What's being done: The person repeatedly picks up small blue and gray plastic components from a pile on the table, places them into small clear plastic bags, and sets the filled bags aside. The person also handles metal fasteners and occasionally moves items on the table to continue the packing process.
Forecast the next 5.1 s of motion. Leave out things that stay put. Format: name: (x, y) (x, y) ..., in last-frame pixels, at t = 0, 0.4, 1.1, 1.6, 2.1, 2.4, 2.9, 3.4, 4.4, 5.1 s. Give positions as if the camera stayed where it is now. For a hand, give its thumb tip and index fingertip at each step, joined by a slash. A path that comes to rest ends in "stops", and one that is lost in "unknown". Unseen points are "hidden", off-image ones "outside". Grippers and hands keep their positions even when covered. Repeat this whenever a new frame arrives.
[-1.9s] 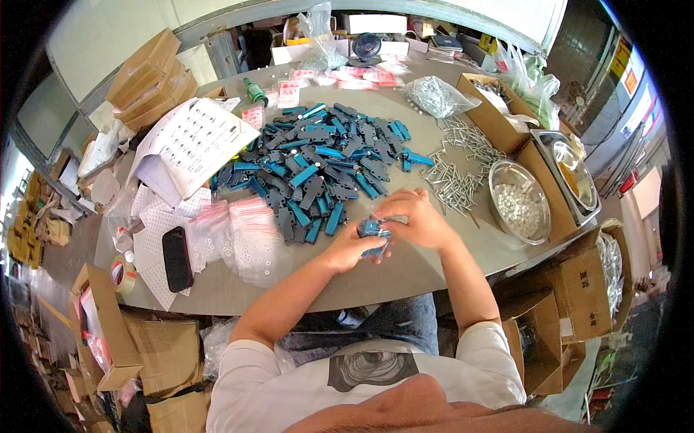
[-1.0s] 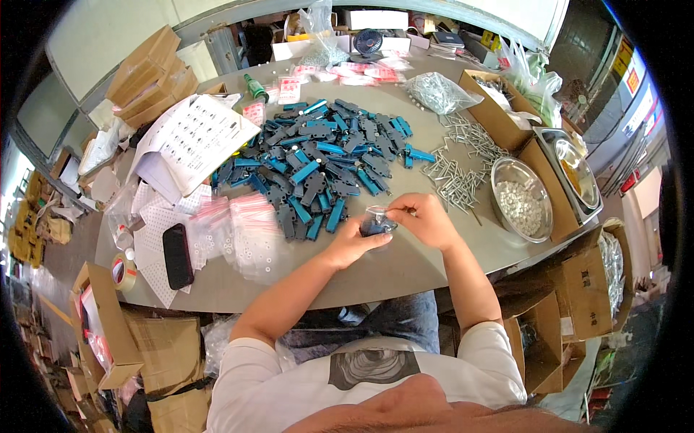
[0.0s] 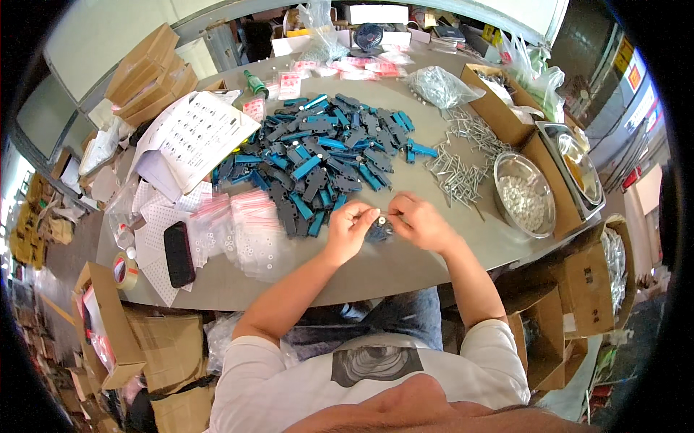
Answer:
small clear zip bag with blue parts: (378, 229) (454, 245) hidden hidden hidden hidden hidden hidden hidden hidden
small clear zip bag: hidden hidden (291, 279) (375, 251) (390, 226) (396, 229) (395, 248) (386, 228) (373, 246) (366, 242)
blue and gray plastic component: hidden hidden hidden hidden hidden hidden hidden (381, 158) (377, 243) (370, 243)
left hand: (377, 212)/(374, 216) (378, 219)/(377, 216) (325, 308)/(322, 291) (379, 252)/(371, 247) (397, 224)/(383, 222) (400, 234)/(391, 227) (404, 256)/(399, 232) (399, 240)/(397, 206) (382, 218)/(384, 209) (360, 195)/(387, 210)
right hand: (392, 220)/(395, 213) (475, 241)/(480, 243) (463, 253)/(467, 252) (425, 255)/(431, 253) (406, 234)/(406, 224) (399, 239)/(398, 226) (400, 274)/(389, 249) (382, 165)/(381, 152) (372, 183)/(369, 162) (373, 189)/(362, 165)

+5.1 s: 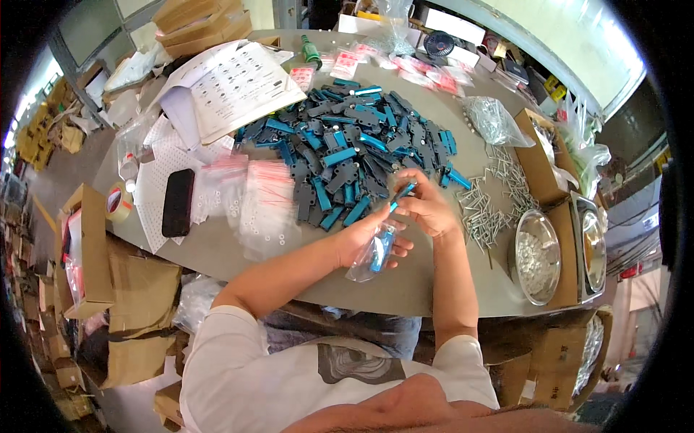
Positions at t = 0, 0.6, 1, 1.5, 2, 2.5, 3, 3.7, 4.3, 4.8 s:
small clear zip bag: (374, 252) (370, 249) (367, 248) (372, 252) (369, 255) (371, 248) (380, 222) (386, 227) stops
blue and gray plastic component: (401, 196) (387, 222) (366, 244) (367, 253) (363, 258) hidden hidden hidden hidden hidden
blue and gray plastic component: hidden (418, 170) (418, 170) (416, 168) (399, 216) (376, 250) (386, 226) (387, 233) (388, 236) hidden
metal hex key: hidden hidden hidden hidden hidden hidden hidden (473, 215) (405, 223) hidden
left hand: (385, 204)/(405, 227) (373, 195)/(401, 228) (364, 192)/(395, 222) (372, 196)/(398, 217) (377, 202)/(400, 226) (368, 192)/(396, 221) (384, 237)/(393, 216) (385, 243)/(398, 224) (385, 245)/(400, 227) (396, 237)/(400, 222)
right hand: (400, 203)/(397, 174) (399, 200)/(391, 200) (378, 214)/(376, 210) (419, 181)/(421, 168) (406, 201)/(405, 195) (382, 230)/(383, 226) (403, 193)/(403, 188) (476, 218)/(475, 209) (413, 206)/(413, 200) (401, 224)/(403, 221)

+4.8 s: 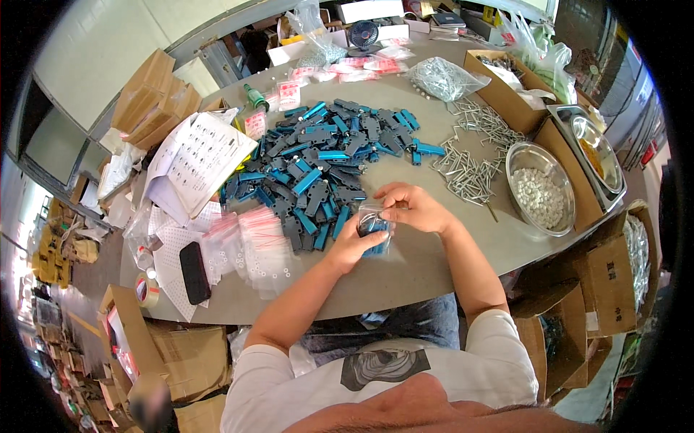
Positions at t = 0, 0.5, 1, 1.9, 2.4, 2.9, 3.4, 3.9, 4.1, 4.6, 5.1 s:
small clear zip bag: (374, 231) (377, 237) (390, 238) hidden hidden hidden hidden hidden hidden hidden hidden
small clear zip bag: hidden hidden hidden (311, 291) (379, 255) (373, 224) (371, 208) (363, 222) (373, 229) (386, 244) (381, 251)
left hand: (385, 231)/(385, 216) (367, 219)/(368, 218) (370, 224)/(372, 224) (347, 315)/(329, 293) (373, 259)/(377, 252) (383, 210)/(369, 211) (373, 213)/(362, 207) (373, 221)/(364, 211) (384, 233)/(369, 201) (405, 257)/(399, 224) (392, 232)/(398, 223)
right hand: (384, 217)/(385, 214) (379, 224)/(381, 215) (418, 239)/(424, 235) (495, 255)/(498, 258) (425, 243)/(433, 245) (383, 194)/(388, 194) (375, 211)/(372, 203) (374, 232)/(363, 216) (382, 252)/(367, 232) (380, 206)/(367, 193) (375, 183)/(373, 169)

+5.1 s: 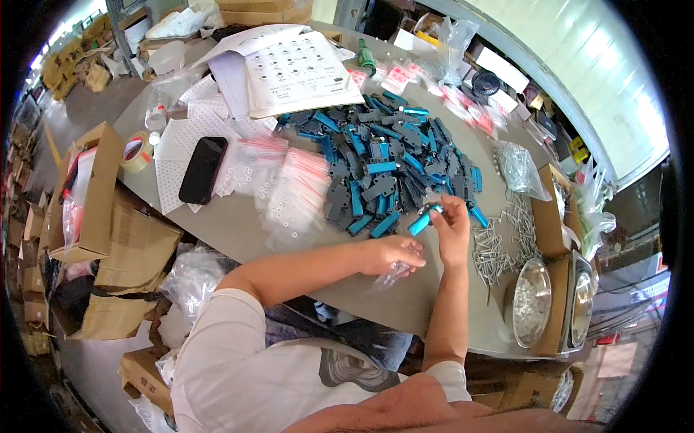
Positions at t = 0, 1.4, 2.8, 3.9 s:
small clear zip bag: (397, 268) (388, 269) (386, 261) (398, 250)
blue and gray plastic component: (423, 221) (387, 276) (384, 270) (392, 261)
blue and gray plastic component: hidden (410, 241) (379, 265) hidden
left hand: (422, 261)/(422, 255) (410, 219)/(417, 251) (405, 223)/(413, 251) (411, 251)/(414, 244)
right hand: (433, 212)/(440, 200) (422, 227)/(418, 219) (419, 230)/(414, 218) (418, 225)/(416, 224)

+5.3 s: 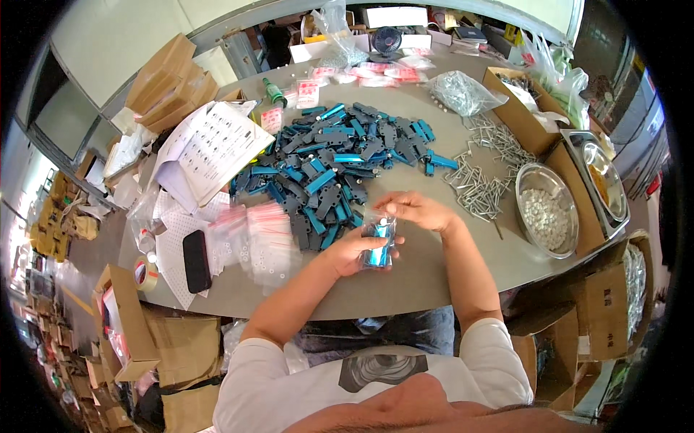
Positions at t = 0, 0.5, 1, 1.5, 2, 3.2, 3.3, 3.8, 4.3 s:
metal hex key: hidden hidden hidden (466, 192) (479, 173) hidden hidden hidden hidden
left hand: (385, 241)/(394, 226) (385, 253)/(391, 223) (385, 250)/(391, 224) (386, 246)/(390, 219) (384, 250)/(393, 221) (370, 215)/(376, 213) (370, 216)/(374, 215) (374, 225)/(371, 225) (360, 215)/(362, 216)
right hand: (390, 205)/(381, 208) (406, 205)/(406, 199) (417, 187)/(413, 182) (470, 192)/(465, 189) (473, 173)/(475, 170) (392, 219)/(395, 215) (390, 220)/(393, 217) (388, 231)/(390, 225) (404, 229)/(407, 222)

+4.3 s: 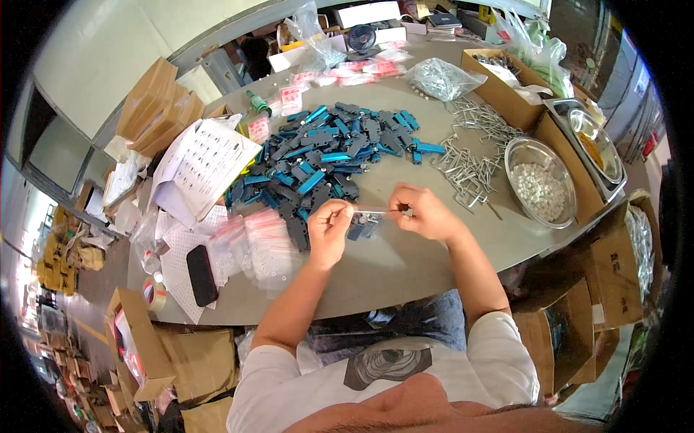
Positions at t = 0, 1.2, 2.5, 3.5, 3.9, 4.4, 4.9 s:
small clear zip bag: hidden (325, 287) (373, 247) (361, 240) (355, 256) (348, 256) (359, 261)
blue and gray plastic component: hidden hidden hidden (358, 181) (353, 204) (355, 246) (363, 258)
left hand: (352, 209)/(355, 211) (351, 313)/(341, 292) (380, 248)/(372, 243) (367, 236)/(381, 225) (361, 230)/(377, 225) (358, 231)/(368, 226) (365, 223)/(379, 236)
right hand: (397, 217)/(399, 211) (471, 252)/(473, 250) (389, 256)/(382, 242) (358, 195)/(348, 167) (357, 209)/(344, 176) (358, 217)/(353, 212) (355, 200)/(344, 191)

